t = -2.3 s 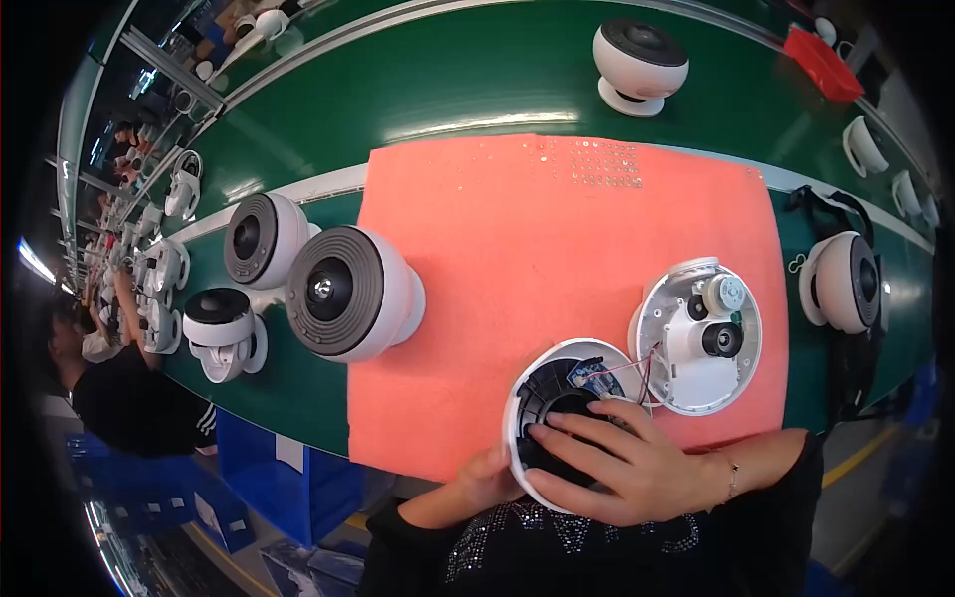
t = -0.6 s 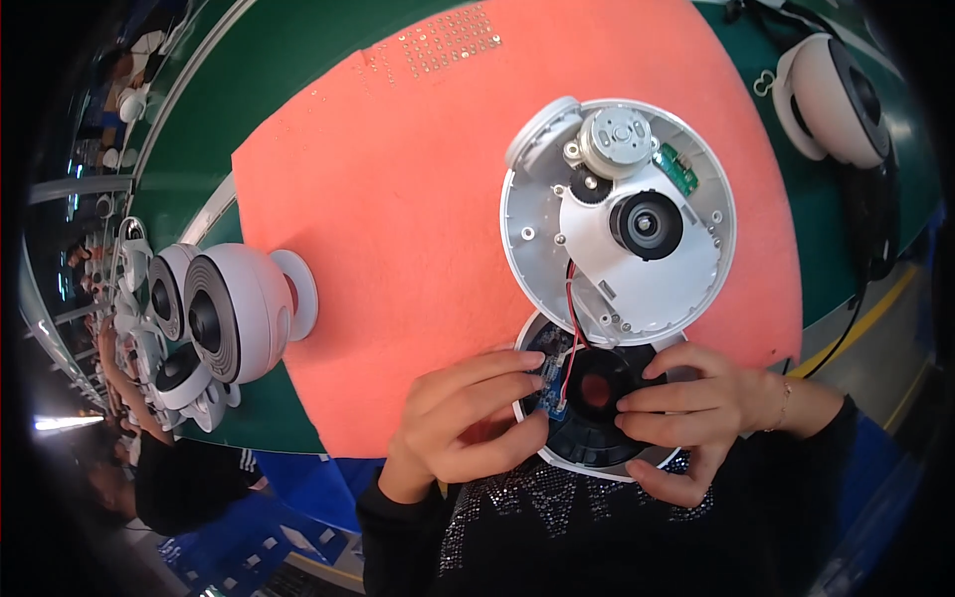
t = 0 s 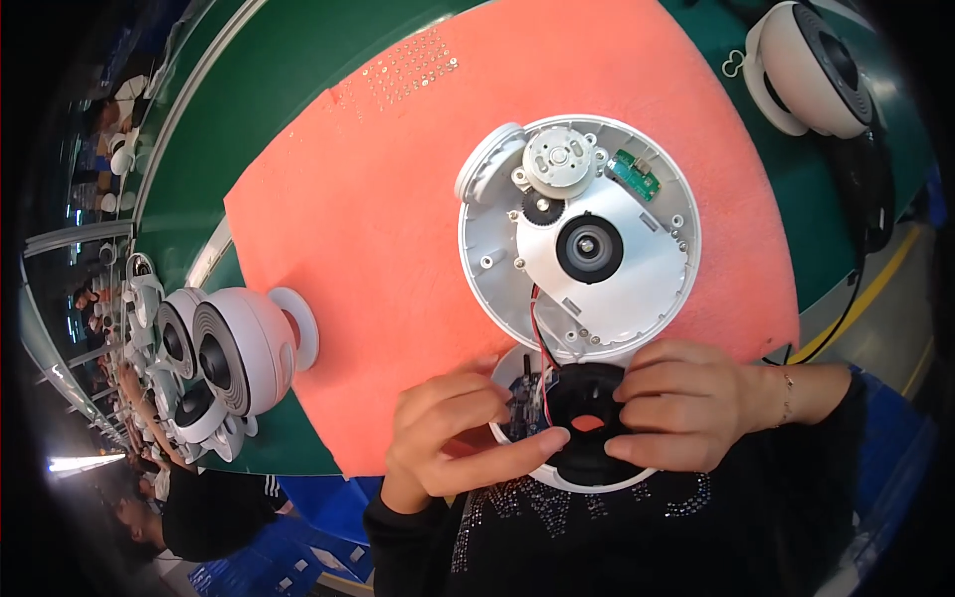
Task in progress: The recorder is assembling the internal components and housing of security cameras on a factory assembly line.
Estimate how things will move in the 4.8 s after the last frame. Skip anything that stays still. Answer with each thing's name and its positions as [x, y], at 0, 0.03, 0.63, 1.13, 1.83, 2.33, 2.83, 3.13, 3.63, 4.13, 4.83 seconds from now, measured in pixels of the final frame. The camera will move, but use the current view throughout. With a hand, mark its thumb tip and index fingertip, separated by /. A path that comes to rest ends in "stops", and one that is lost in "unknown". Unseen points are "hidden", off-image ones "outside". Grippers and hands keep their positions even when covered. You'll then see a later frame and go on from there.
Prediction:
white dome camera with black face: [579, 306] [580, 303] [600, 294] [603, 291] [606, 316] [563, 272] [598, 262] [593, 258] [567, 254] [543, 262] [496, 305]
left hand: [536, 426]/[557, 430] [537, 426]/[557, 427] [570, 439]/[520, 347] [573, 412]/[519, 333] [574, 421]/[531, 336] [545, 335]/[483, 323] [573, 409]/[530, 298] [598, 402]/[554, 285] [530, 314]/[486, 297] [531, 308]/[453, 298] [511, 326]/[436, 318]
right hand: [622, 449]/[604, 445] [623, 447]/[604, 438] [677, 400]/[650, 289] [661, 414]/[694, 231] [721, 406]/[706, 231] [620, 185]/[658, 168] [698, 203]/[680, 161] [679, 223]/[670, 172] [617, 174]/[676, 166] [596, 183]/[642, 98] [588, 383]/[481, 314]

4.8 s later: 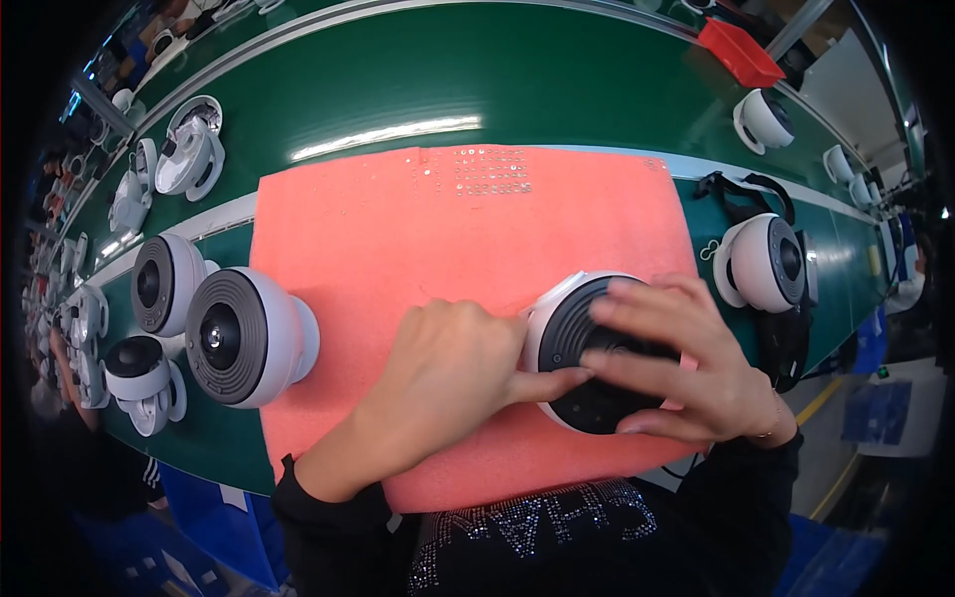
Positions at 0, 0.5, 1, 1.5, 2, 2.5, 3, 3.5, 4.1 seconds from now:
white dome camera with black face: [600, 352] [585, 315] [253, 61] [393, 25] [565, 56] [576, 47] stops
white dome camera with black face: [189, 149] [189, 149] [189, 149] [189, 149] [233, 124] [263, 89] [337, 50] [491, 399] [464, 399]
left hand: [559, 381]/[493, 364] [573, 395]/[534, 265] [250, 168]/[321, 82] [325, 63]/[390, 47] [244, 138]/[240, 170] [243, 123]/[245, 126] [305, 60]/[335, 58] [571, 326]/[559, 331] [461, 455]/[426, 370]
right hand: [629, 414]/[597, 354] [605, 373]/[617, 240] [399, 253]/outside [437, 66]/[469, 9] [597, 49]/[592, 62] [504, 102]/[525, 6] [635, 181]/[583, 145] [574, 411]/[555, 320] [543, 391]/[543, 333]

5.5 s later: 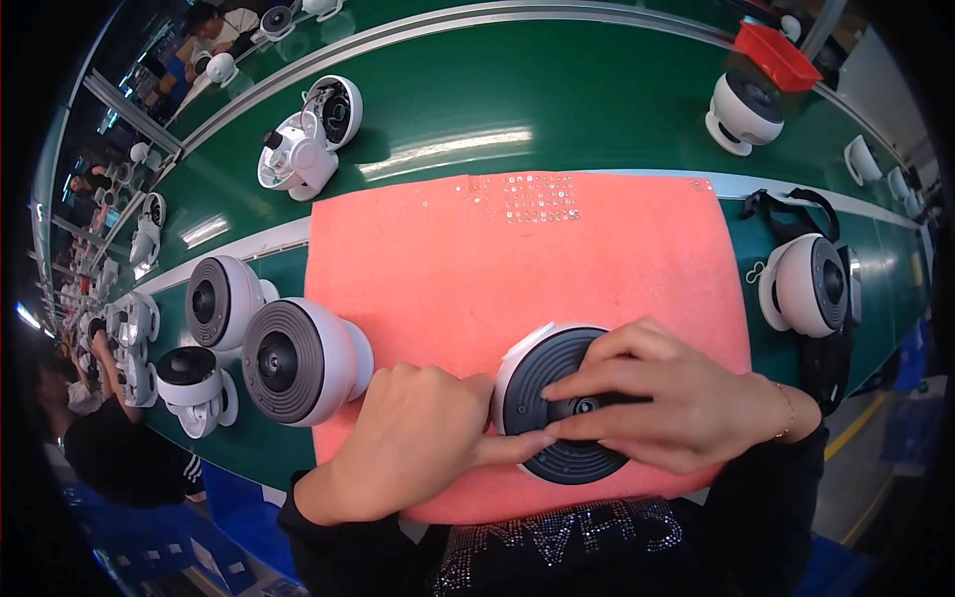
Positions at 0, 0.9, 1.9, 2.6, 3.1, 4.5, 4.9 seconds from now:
white dome camera with black face: [569, 403] [512, 250] [592, 90] [801, 138] stops
white dome camera with black face: [309, 137] [309, 137] [384, 110] [415, 110] [489, 115] [648, 363] [652, 361]
left hand: [540, 444]/[457, 422] [486, 339]/[430, 193] [367, 134]/[367, 145] [413, 116]/[367, 149] [397, 113]/[399, 114] [609, 405]/[542, 382] [617, 397]/[541, 385]
right hand: [608, 459]/[570, 422] [529, 303]/[544, 136] [608, 84]/[590, 111] [500, 153]/[453, 116] [616, 142]/[612, 140] [686, 337]/[701, 342] [681, 335]/[698, 324]

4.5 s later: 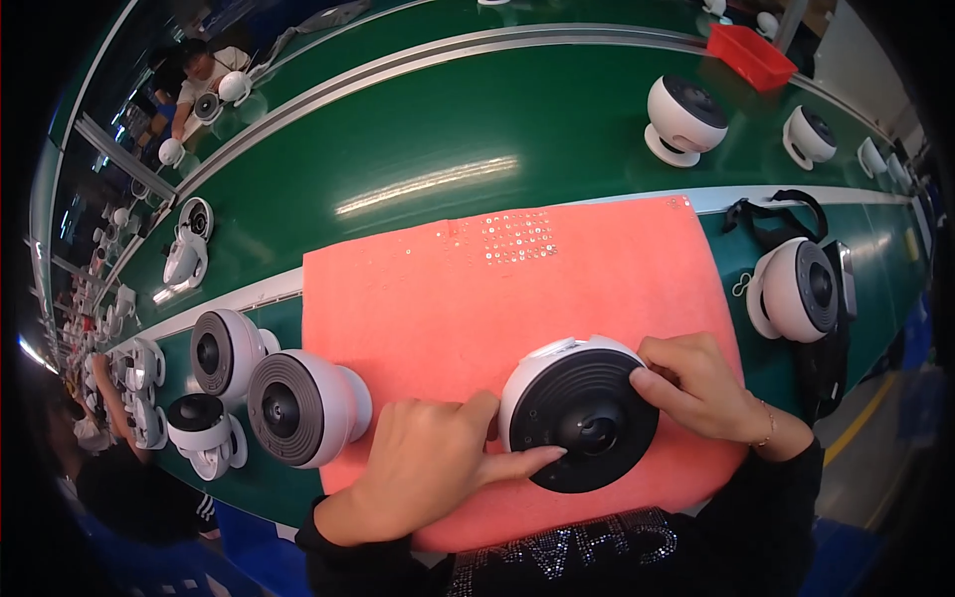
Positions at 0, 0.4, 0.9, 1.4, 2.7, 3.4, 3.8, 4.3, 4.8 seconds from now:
white dome camera with black face: [579, 415] [584, 413] [588, 418] [565, 397] [361, 226] [517, 108] [460, 172] stops
white dome camera with black face: [307, 407] [307, 407] [307, 407] [307, 407] [307, 407] [313, 377] [374, 382] [371, 370] [354, 362]
left hand: [544, 455]/[476, 433] [550, 448]/[476, 435] [552, 447]/[477, 436] [551, 467]/[511, 338] [324, 243]/[375, 206] [338, 428]/[229, 411] [401, 459]/[244, 410] [387, 451]/[251, 411] [377, 454]/[252, 413]
right hand: [628, 382]/[651, 383] [624, 379]/[648, 363] [609, 514]/[560, 399] [577, 449]/[586, 313] [409, 241]/[427, 140] [491, 126]/[573, 105] [382, 473]/[294, 350] [361, 459]/[275, 353] [312, 460]/[264, 314]

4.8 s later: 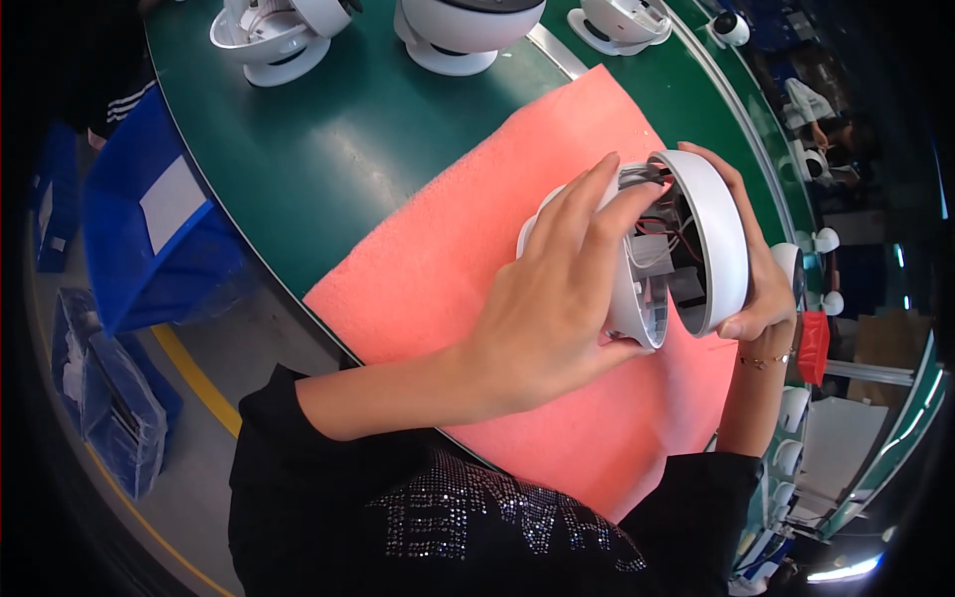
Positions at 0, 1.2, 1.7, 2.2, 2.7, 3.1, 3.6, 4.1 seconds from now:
white dome camera with black face: [657, 249] [586, 259] [547, 228] [517, 241] [496, 207] [479, 189] [465, 181] [583, 36]
left hand: [633, 337]/[651, 189] [488, 260]/[511, 217] [426, 261]/[430, 221] [431, 325]/[400, 246] [411, 240]/[354, 193] [400, 205]/[326, 175] [431, 167]/[437, 151] [508, 88]/outside
right hand: [721, 331]/[690, 147] [590, 385]/[618, 161] [555, 364]/[543, 131] [582, 305]/[627, 186] [555, 183]/[583, 205] [553, 127]/[573, 194] [523, 117]/[497, 138] [604, 23]/outside

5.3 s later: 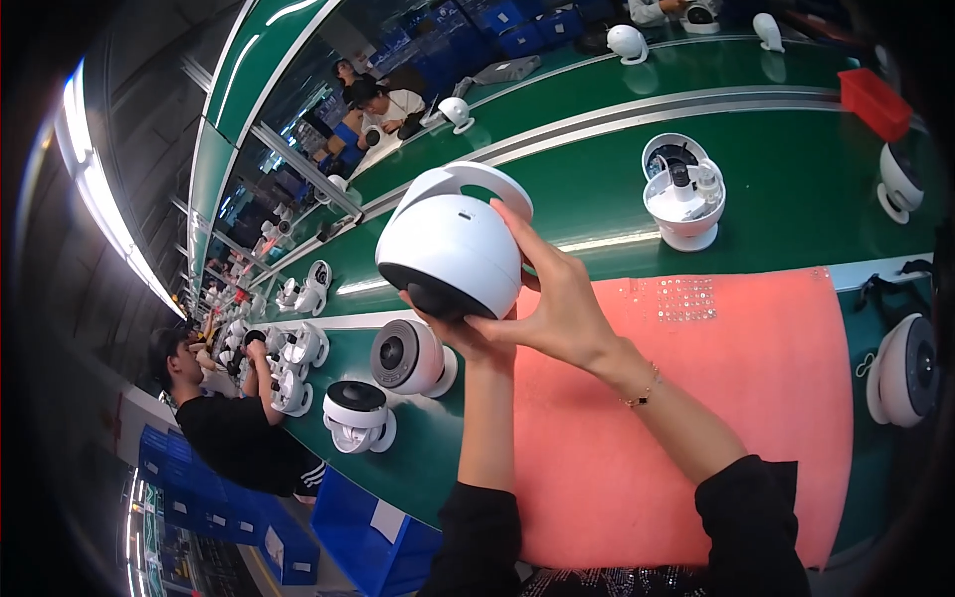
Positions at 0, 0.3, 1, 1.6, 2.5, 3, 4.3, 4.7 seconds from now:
white dome camera with black face: [452, 246] [442, 246] [450, 250] [519, 256] [491, 302] stops
white dome camera with black face: [683, 191] [683, 191] [683, 191] [683, 191] [694, 376] [682, 454] stops
left hand: [402, 301]/[432, 242] [441, 326]/[439, 261] [472, 310]/[445, 256] [487, 264]/[517, 251] [499, 347]/[514, 340] [551, 490]/[612, 477] [589, 542]/[589, 490] [619, 552]/[620, 515]
right hand: [479, 321]/[498, 199] [492, 296]/[513, 207] [503, 285]/[515, 234] [716, 198]/[709, 216] [735, 321]/[715, 333] [688, 394]/[648, 371] [650, 595]/[618, 558] [672, 565]/[673, 494]

